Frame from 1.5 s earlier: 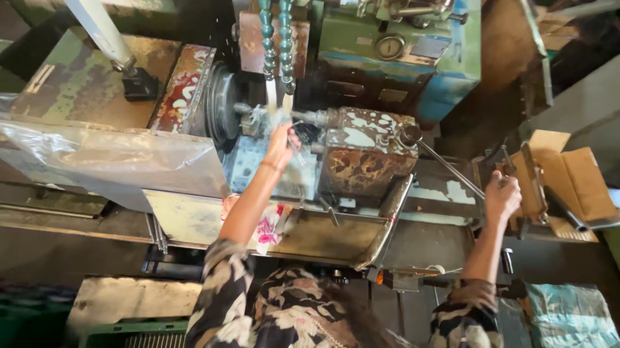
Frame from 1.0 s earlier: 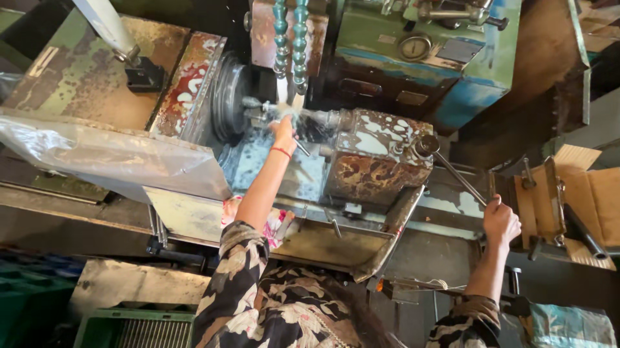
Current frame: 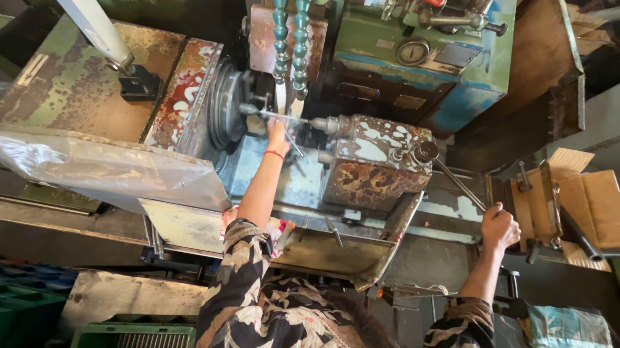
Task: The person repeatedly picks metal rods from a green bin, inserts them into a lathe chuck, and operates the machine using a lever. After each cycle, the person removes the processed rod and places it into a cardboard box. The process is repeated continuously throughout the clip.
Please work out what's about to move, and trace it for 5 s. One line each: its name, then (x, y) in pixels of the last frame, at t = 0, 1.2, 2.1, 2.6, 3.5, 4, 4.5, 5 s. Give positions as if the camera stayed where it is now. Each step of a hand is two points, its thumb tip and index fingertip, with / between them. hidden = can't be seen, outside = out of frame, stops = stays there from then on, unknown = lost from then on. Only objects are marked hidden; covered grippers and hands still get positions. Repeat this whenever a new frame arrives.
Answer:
long steel lever handle: (460, 185) (463, 181) (457, 188) (463, 188) (467, 207) (467, 207) (467, 207) hidden
thin steel rod: (286, 118) (286, 121) (279, 121) (281, 121) (180, 268) outside outside outside
thin steel rod: (292, 143) (287, 118) (283, 117) (285, 117) (275, 128) (275, 128) (275, 128) hidden
steel ring clamp with pin: (264, 110) (262, 114) (257, 116) (256, 117) (198, 238) (115, 346) outside outside
steel ring clamp with pin: (274, 120) (269, 111) (265, 111) (266, 112) (250, 125) (250, 125) hidden hidden
left hand: (286, 108)/(283, 107) (283, 103)/(267, 103) (277, 104)/(260, 105) (279, 102)/(260, 103) (194, 262)/(196, 274) outside outside outside
right hand: (499, 198)/(495, 212) (507, 191)/(503, 202) (490, 203)/(488, 215) (500, 207)/(505, 213) (408, 329)/(397, 330) outside outside outside

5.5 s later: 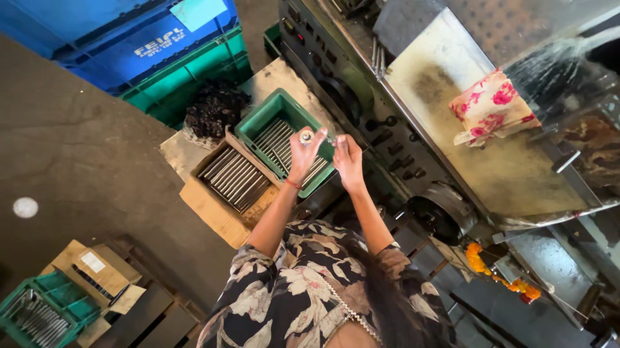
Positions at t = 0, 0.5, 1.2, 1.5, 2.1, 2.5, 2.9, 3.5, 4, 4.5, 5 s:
thin steel rod: (306, 137) (300, 147) (316, 151) (288, 154) (311, 157) (312, 162) (315, 170) (315, 170) (315, 170) (315, 170) hidden
thin steel rod: hidden hidden hidden hidden hidden hidden hidden hidden (228, 172) (232, 157) (335, 172)
steel ring clamp with pin: (311, 137) (302, 145) (380, 125) (412, 187) (398, 180) (395, 173) (379, 163) (376, 177) (375, 177) (371, 177) (364, 163)
left hand: (325, 129)/(315, 144) (312, 132)/(304, 149) (324, 134)/(316, 131) (298, 123)/(277, 119) (311, 137)/(312, 139) (311, 144)/(313, 138) (256, 158)/(254, 161) (236, 169)/(229, 174) (232, 157)/(223, 158) (244, 153)/(242, 149) (343, 166)/(343, 165)
right hand: (343, 134)/(334, 144) (328, 138)/(320, 141) (400, 138)/(400, 135) (424, 201)/(423, 201) (410, 192)/(411, 191) (408, 185)/(409, 183) (394, 173)/(393, 171) (389, 189)/(390, 184) (389, 189)/(391, 185) (385, 190)/(386, 185) (383, 179)/(382, 172)

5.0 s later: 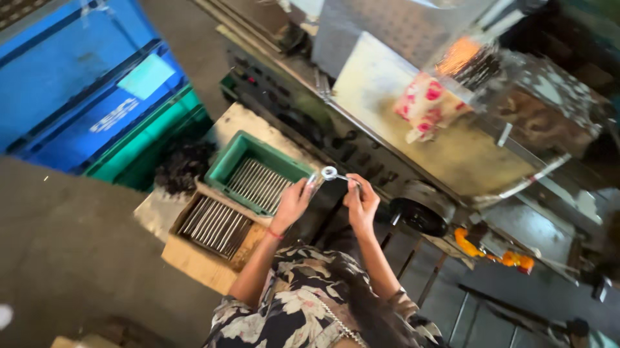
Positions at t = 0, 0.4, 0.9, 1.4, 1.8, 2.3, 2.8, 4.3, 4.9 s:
thin steel rod: hidden hidden hidden hidden hidden hidden hidden (511, 18) (524, 16)
thin steel rod: (307, 189) (329, 197) (338, 189) (332, 199) (351, 197) (355, 202) (374, 175) (468, 58) (487, 43)
steel ring clamp with pin: (330, 173) (342, 179) (351, 189) (355, 181) (374, 185) (392, 171) (427, 133) (505, 11) (518, 2)
left hand: (313, 182)/(313, 180) (349, 185)/(345, 171) (361, 198)/(356, 188) (372, 186)/(365, 184) (391, 191)/(384, 187) (402, 177)/(396, 176) (444, 137)/(436, 139) outside (541, 2)/outside
right hand: (351, 183)/(349, 177) (363, 191)/(361, 184) (374, 190)/(367, 202) (373, 197)/(377, 191) (392, 203)/(389, 196) (406, 201)/(400, 212) (438, 159)/(430, 175) outside outside

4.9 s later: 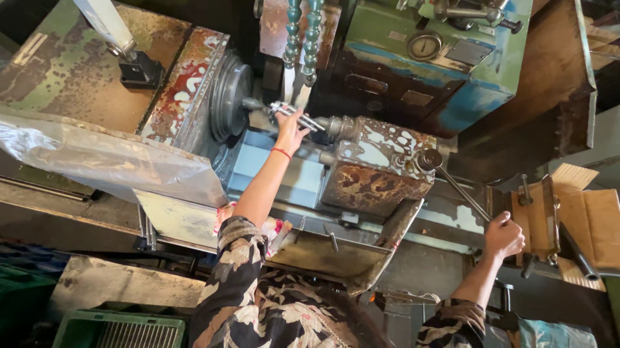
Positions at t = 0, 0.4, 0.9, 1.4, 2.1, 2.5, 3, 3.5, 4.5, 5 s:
long steel lever handle: (466, 195) (465, 195) (460, 198) (465, 208) stops
thin steel rod: (297, 120) (289, 121) (282, 120) (280, 111) (161, 272) outside outside outside outside outside
thin steel rod: (303, 117) (294, 118) (289, 114) (289, 115) (289, 115) (289, 115) hidden hidden hidden hidden
steel ring clamp with pin: (285, 106) (275, 110) (267, 109) (253, 123) (227, 149) hidden hidden hidden hidden hidden
steel ring clamp with pin: (275, 107) (267, 110) (256, 113) (255, 95) (147, 285) outside outside outside outside outside
left hand: (304, 105)/(288, 99) (294, 106)/(278, 102) (286, 103)/(266, 98) (278, 92)/(270, 94) (165, 277)/(163, 288) outside outside outside outside outside
right hand: (510, 205)/(504, 218) (510, 206)/(503, 220) (494, 215)/(492, 229) (465, 298)/(456, 298) (372, 331)/(363, 330) outside outside outside outside outside

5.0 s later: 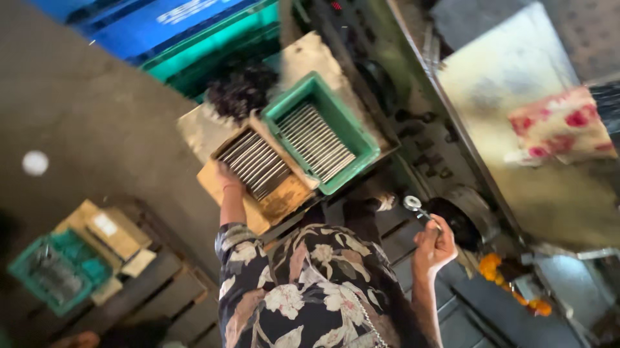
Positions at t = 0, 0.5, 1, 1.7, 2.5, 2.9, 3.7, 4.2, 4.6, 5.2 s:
thin steel rod: hidden hidden hidden (256, 197) (421, 236) (424, 249) (409, 247) (453, 258) (445, 273) (490, 256)
steel ring clamp with pin: (414, 204) (390, 212) (396, 213) (412, 211) (445, 219) (426, 243) (446, 227) (459, 249) (494, 267) (531, 236)
left hand: (244, 177)/(231, 169) (247, 196)/(237, 182) (250, 205)/(239, 188) (270, 215)/(261, 207) (442, 230)/(453, 210) (432, 260)/(442, 250) (457, 240)/(451, 237) (478, 271)/(472, 263) (497, 276)/(494, 271) (551, 256)/(540, 249)
right hand: (431, 221)/(433, 216) (405, 231)/(407, 224) (409, 232)/(413, 225) (423, 229)/(426, 223) (463, 244)/(461, 234) (446, 239)/(433, 246) (452, 247)/(461, 245) (469, 275)/(472, 263) (481, 304)/(467, 296) (531, 268)/(501, 270)

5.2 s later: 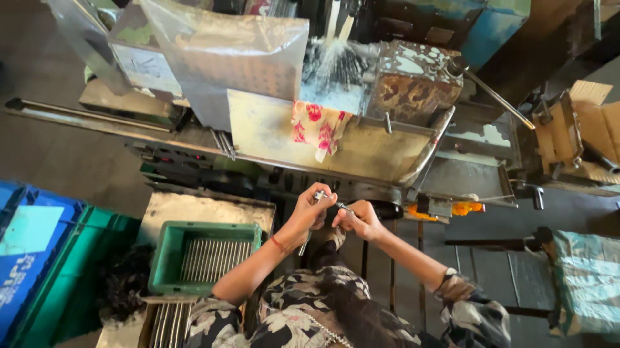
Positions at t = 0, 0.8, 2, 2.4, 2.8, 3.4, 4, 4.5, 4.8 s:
long steel lever handle: (499, 99) (496, 67) (496, 80) (500, 75) (500, 76) (498, 76) (495, 83) (504, 89) (504, 89)
thin steel rod: hidden hidden (350, 26) (360, 16) (355, 22) (348, 24) (347, 22) (351, 32) (360, 35)
thin steel rod: (309, 230) (358, 72) (354, 38) (366, 17) (359, 21) (350, 22) stops
steel ring clamp with pin: hidden hidden (334, 19) (346, 3) (339, 14) (330, 19) (330, 18) (333, 17) (352, 15)
steel ring clamp with pin: (320, 195) (361, 48) (342, 24) (353, 5) (344, 14) (335, 17) stops
left hand: (333, 196)/(329, 198) (369, 38)/(364, 43) (353, 15)/(345, 13) (368, 3)/outside (363, 7)/(347, 7) (351, 8)/(334, 9) (348, 4)/(331, 8) (346, 1)/(334, 5) (361, 16)/(360, 24)
right hand: (341, 211)/(340, 227) (505, 72)/(505, 77) (535, 78)/(529, 97) (543, 68)/(536, 83) (544, 67)/(536, 84) (543, 67)/(537, 82) (531, 80)/(528, 95) (531, 105)/(523, 113) (459, 179)/(452, 183)

